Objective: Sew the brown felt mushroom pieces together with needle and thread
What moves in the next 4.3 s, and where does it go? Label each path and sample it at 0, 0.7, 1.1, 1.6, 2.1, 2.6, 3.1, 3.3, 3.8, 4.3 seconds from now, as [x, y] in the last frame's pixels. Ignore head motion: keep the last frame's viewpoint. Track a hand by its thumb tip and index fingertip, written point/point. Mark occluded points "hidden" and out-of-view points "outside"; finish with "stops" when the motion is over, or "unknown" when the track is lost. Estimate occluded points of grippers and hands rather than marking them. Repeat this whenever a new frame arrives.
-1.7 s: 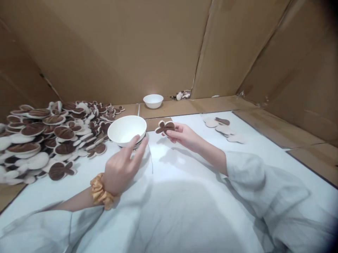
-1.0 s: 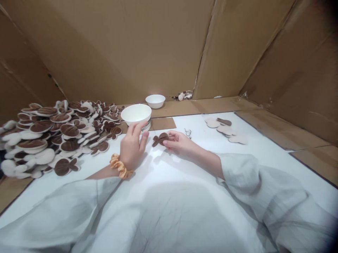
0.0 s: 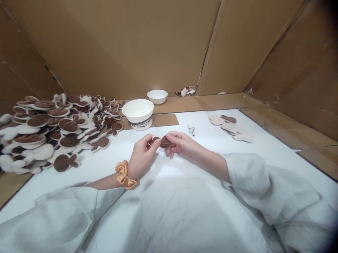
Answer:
left hand: [161, 140]/[159, 146] [160, 141]/[157, 148] [158, 139]/[153, 147] [160, 143]/[161, 140] [160, 143]/[160, 140] [162, 146]/[162, 145] [162, 149]/[163, 148] [160, 148]/[161, 146] [161, 147]/[162, 143] [163, 149]/[163, 150]
right hand: [164, 135]/[166, 143] [165, 136]/[168, 144] [163, 143]/[164, 132] [167, 144]/[164, 137] [167, 144]/[164, 139] [164, 149]/[167, 148] [164, 148]/[166, 148] [163, 151]/[163, 144] [167, 144]/[166, 140] [166, 146]/[166, 146]

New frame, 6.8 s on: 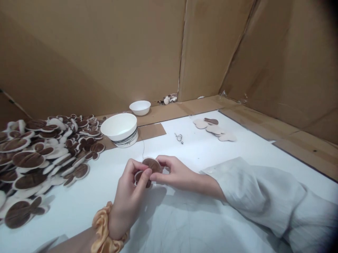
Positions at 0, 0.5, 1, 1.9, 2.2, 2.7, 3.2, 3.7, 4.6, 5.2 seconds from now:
brown bunny-shaped felt piece: [149, 169] [148, 169] [149, 157] [150, 163] [152, 158] [155, 165] [155, 161] [155, 166] [157, 165] [157, 166]
left hand: [149, 168]/[145, 172] [148, 167]/[143, 171] [147, 161]/[142, 155] [145, 157]/[149, 167] [152, 163]/[152, 162] [152, 162]/[154, 165] [150, 161]/[147, 151] [153, 164]/[150, 160] [152, 166]/[152, 166] [154, 167]/[149, 167]
right hand: [149, 179]/[158, 174] [150, 178]/[159, 175] [154, 160]/[156, 162] [155, 161]/[157, 163] [155, 160]/[157, 162] [156, 157]/[161, 164] [157, 156]/[160, 159] [153, 164]/[160, 160] stops

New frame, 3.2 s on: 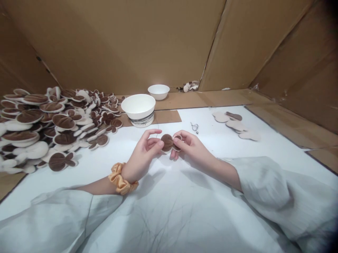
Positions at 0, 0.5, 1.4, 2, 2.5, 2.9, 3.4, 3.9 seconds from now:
left hand: [164, 141]/[162, 133] [166, 145]/[164, 141] [166, 147]/[165, 146] [167, 148]/[162, 148] [162, 141]/[161, 135] [162, 144]/[165, 138] [162, 145]/[161, 139] [156, 142]/[156, 132]
right hand: [172, 138]/[173, 142] [167, 145]/[174, 143] [168, 146]/[177, 142] [169, 147]/[176, 143] [171, 146]/[172, 135] [174, 142]/[174, 132] [172, 146]/[173, 137] [176, 142]/[173, 136]

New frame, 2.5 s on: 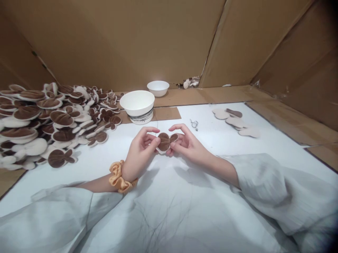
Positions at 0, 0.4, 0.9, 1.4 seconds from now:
left hand: [162, 138]/[160, 132] [162, 141]/[164, 135] [162, 142]/[160, 136] [155, 139]/[155, 129]

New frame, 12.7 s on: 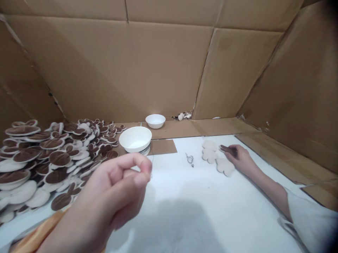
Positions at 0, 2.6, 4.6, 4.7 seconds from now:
brown felt piece with cream backing: [229, 150] [233, 146] [174, 184] [177, 179]
right hand: [226, 152]/[228, 148] [230, 149]/[234, 145] [174, 181]/[175, 175] [177, 177]/[178, 171]

